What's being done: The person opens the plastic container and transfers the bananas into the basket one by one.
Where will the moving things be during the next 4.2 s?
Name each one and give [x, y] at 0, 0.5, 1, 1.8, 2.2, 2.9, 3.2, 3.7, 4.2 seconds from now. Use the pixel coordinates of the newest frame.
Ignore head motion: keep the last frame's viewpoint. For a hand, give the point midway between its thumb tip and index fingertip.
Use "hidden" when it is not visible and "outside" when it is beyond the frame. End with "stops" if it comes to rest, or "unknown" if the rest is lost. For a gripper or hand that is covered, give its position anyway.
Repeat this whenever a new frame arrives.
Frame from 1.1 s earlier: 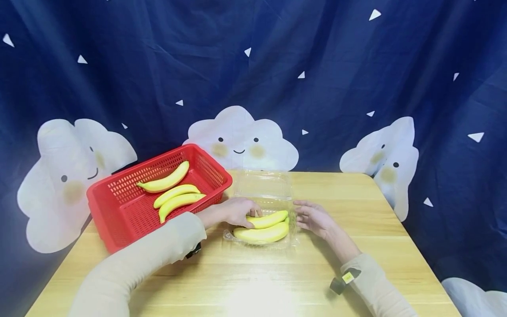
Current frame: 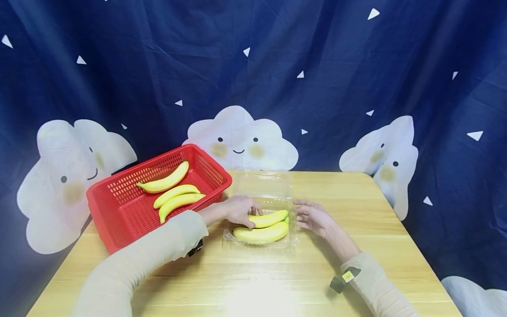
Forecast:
yellow banana: [264, 221] [263, 218] [262, 215] [246, 193] [227, 184] [198, 177] [189, 176] [176, 178] [175, 180]
left hand: [256, 223] [257, 220] [255, 217] [237, 196] [220, 187] [191, 180] [183, 178] [170, 180] [169, 183]

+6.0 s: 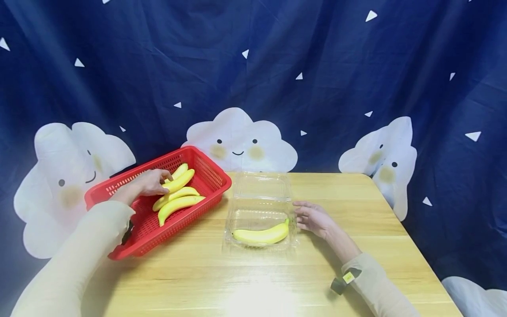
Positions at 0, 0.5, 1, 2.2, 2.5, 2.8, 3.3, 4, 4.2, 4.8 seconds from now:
left hand: [167, 188] [168, 186] [168, 182] [200, 176] [213, 181] [230, 188] [244, 200] [257, 218] [258, 223] [259, 235]

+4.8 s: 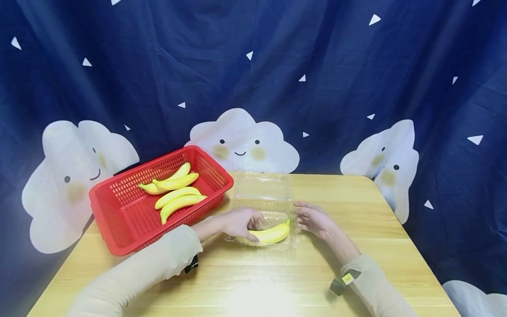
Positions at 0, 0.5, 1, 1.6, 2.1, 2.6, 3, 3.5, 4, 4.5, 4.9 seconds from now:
yellow banana: [264, 237] [264, 236] [264, 236] [265, 235] [264, 234] [264, 233] [262, 231] [260, 229] [257, 223] [250, 215] [245, 206]
left hand: [260, 235] [260, 237] [260, 236] [259, 236] [259, 236] [259, 234] [258, 233] [256, 230] [252, 223] [245, 216] [241, 208]

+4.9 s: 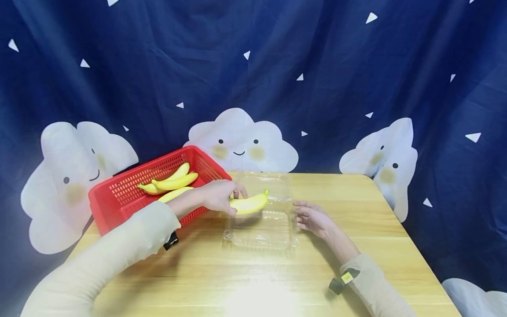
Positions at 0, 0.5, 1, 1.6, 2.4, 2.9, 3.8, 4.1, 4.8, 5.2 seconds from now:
yellow banana: [243, 206] [234, 197] [220, 188] [203, 183] [188, 187] [185, 191] [181, 191] stops
left hand: [239, 207] [229, 199] [216, 190] [200, 183] [186, 188] [183, 192] [179, 192] [179, 193] [175, 191] [176, 189]

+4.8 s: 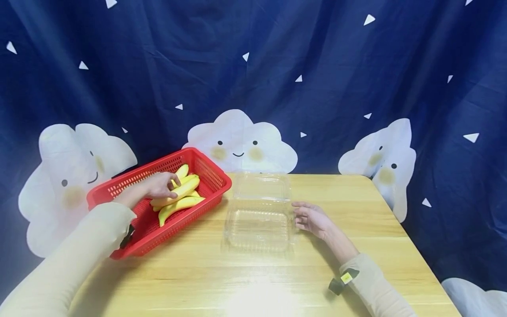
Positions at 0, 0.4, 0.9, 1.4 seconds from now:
left hand: [174, 193] [175, 190] [180, 185] [192, 188]

